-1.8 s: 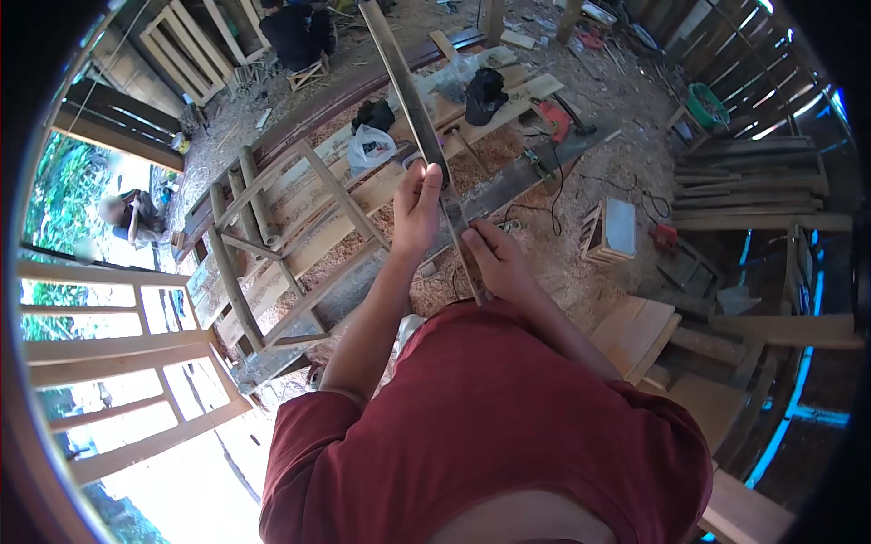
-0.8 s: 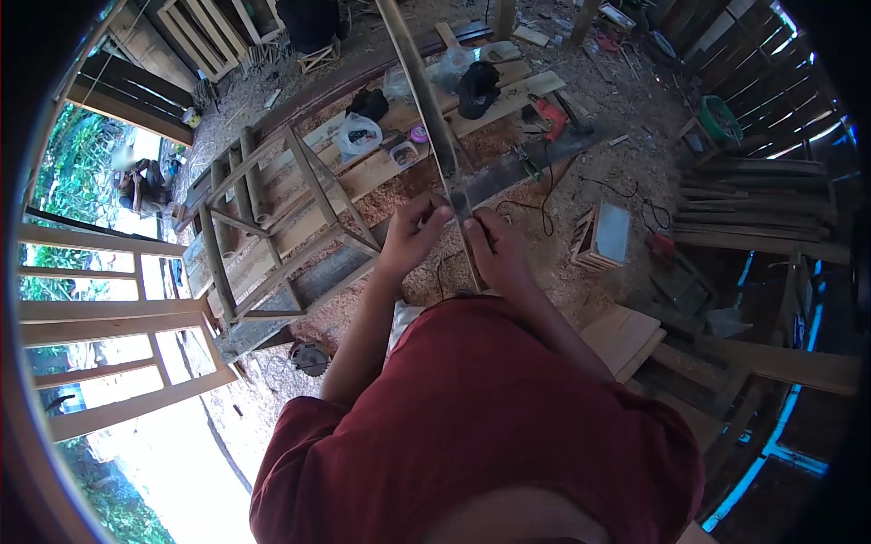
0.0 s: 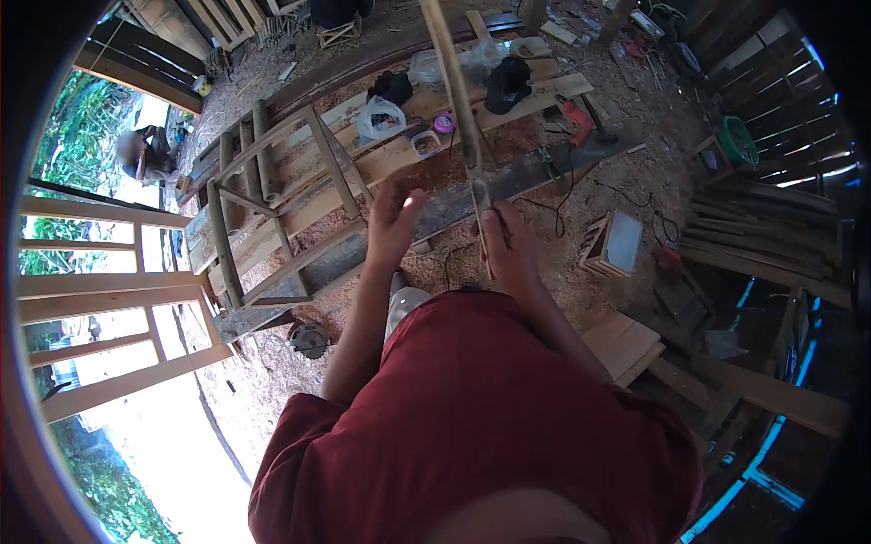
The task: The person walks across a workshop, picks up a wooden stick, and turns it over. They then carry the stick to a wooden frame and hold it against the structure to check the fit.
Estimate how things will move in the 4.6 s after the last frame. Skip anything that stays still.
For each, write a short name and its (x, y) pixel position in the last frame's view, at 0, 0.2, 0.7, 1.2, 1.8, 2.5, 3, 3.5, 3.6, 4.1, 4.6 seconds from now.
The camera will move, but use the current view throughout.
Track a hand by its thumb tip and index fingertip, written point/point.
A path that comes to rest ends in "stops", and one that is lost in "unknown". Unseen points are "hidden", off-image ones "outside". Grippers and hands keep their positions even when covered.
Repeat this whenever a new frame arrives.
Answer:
long split bamboo stick: (467, 129) (403, 143) (325, 140) (300, 145) (298, 142) (295, 135) (309, 128) (304, 145) (301, 142) (309, 150) (318, 155)
left hand: (411, 186)/(419, 184) (410, 176)/(417, 164) (333, 142)/(337, 138) (311, 147)/(318, 144) (307, 149)/(319, 145) (300, 143)/(316, 136) (314, 145)/(320, 138) (305, 145)/(321, 139) (301, 143)/(318, 138) (308, 154)/(299, 141) (326, 191)/(336, 171)
right hand: (484, 215)/(479, 216) (448, 224)/(452, 213) (353, 220)/(357, 183) (312, 216)/(313, 189) (320, 214)/(313, 192) (325, 213)/(320, 189) (328, 214)/(332, 186) (336, 212)/(343, 192) (331, 213)/(341, 194) (329, 206)/(338, 185) (342, 213)/(351, 194)

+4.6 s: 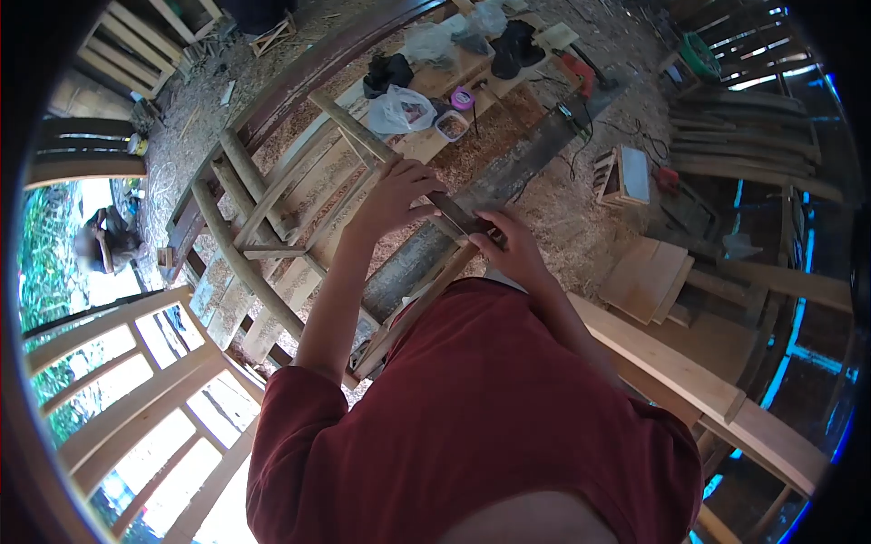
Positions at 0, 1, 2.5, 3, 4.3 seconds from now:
left hand: (436, 216)/(442, 190) (457, 233)/(460, 213) (456, 234)/(455, 214) (453, 234)/(453, 215) (432, 195)/(378, 178)
right hand: (476, 238)/(479, 213) (490, 255)/(486, 236) (484, 246)/(484, 240) stops

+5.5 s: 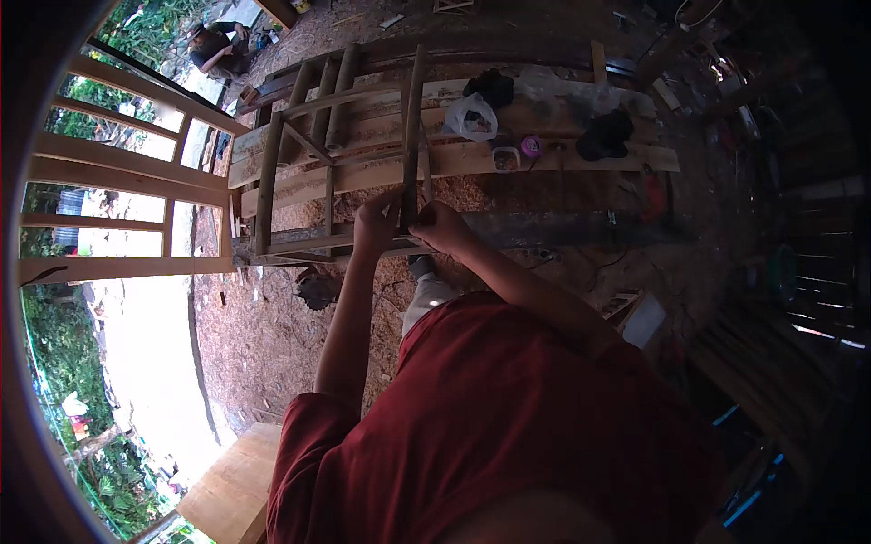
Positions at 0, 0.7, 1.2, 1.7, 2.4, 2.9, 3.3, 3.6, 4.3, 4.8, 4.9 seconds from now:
long split bamboo stick: (411, 140) (399, 137) (439, 123) (561, 141) (595, 165) (482, 140) (409, 141) (390, 141) (396, 142) stops
left hand: (396, 204)/(400, 187) (393, 205)/(392, 198) (429, 171)/(432, 157) (563, 191)/(566, 176) (605, 230)/(604, 202) (489, 185)/(490, 170) (390, 145)/(390, 132) (389, 127)/(390, 111) (393, 183)/(406, 169) stops
right hand: (411, 229)/(420, 223) (416, 205)/(422, 192) (485, 224)/(482, 206) (576, 284)/(581, 264) (595, 295)/(601, 278) (508, 257)/(524, 221) (418, 219)/(431, 197) (391, 221)/(406, 198) (392, 228)/(413, 212) (399, 253)/(419, 238) (397, 246)/(418, 234)

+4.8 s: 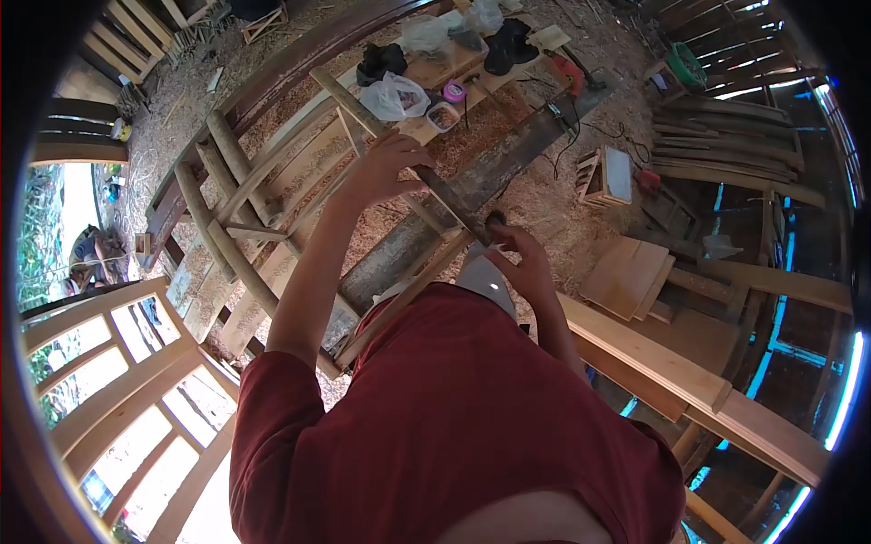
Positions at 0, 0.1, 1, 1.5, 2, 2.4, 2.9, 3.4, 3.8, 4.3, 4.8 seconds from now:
long split bamboo stick: (406, 154) (406, 152) (418, 167) (413, 164) (417, 167) (423, 170) (415, 158) (400, 145) stops
left hand: (423, 190)/(428, 166) (424, 190)/(429, 167) (392, 132)/(382, 111) (342, 94)/(336, 87) (342, 93)/(336, 88) (348, 92)/(334, 78) (457, 195)/(450, 187) (446, 172)/(433, 173) stops
right hand: (489, 253)/(495, 227) (484, 248)/(492, 225) (485, 247)/(484, 224) (483, 246)/(481, 223) (491, 252)/(491, 227) (501, 267)/(504, 240) (493, 253)/(494, 227) (488, 230)/(485, 215) stops

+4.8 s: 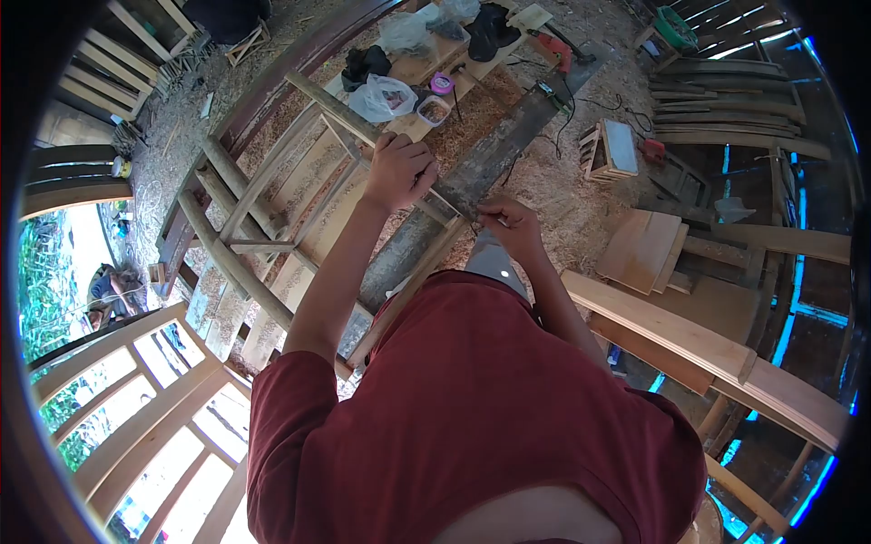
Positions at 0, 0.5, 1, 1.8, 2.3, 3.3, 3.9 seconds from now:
long split bamboo stick: (386, 146) (388, 147) (389, 148) (400, 147) (405, 144) (400, 144) (390, 145)
right hand: (482, 221)/(479, 210) (480, 219)/(480, 209) (470, 225)/(475, 205) (487, 221)/(484, 209) (483, 221)/(482, 207) (468, 209)/(476, 202) (461, 215)/(476, 204)

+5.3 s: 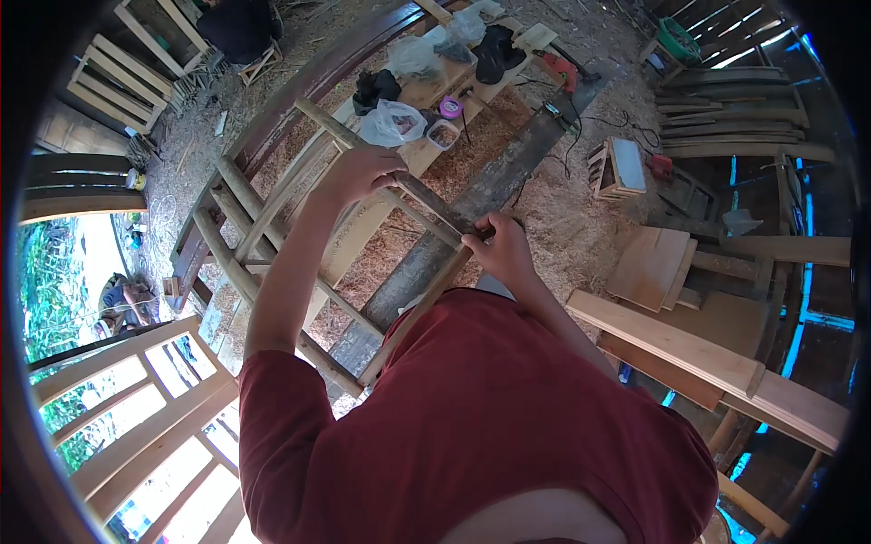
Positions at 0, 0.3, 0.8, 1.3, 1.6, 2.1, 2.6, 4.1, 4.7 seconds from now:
left hand: (397, 183)/(403, 168) (384, 160)/(381, 130) (311, 137)/(319, 108) (318, 129)/(319, 111) stops

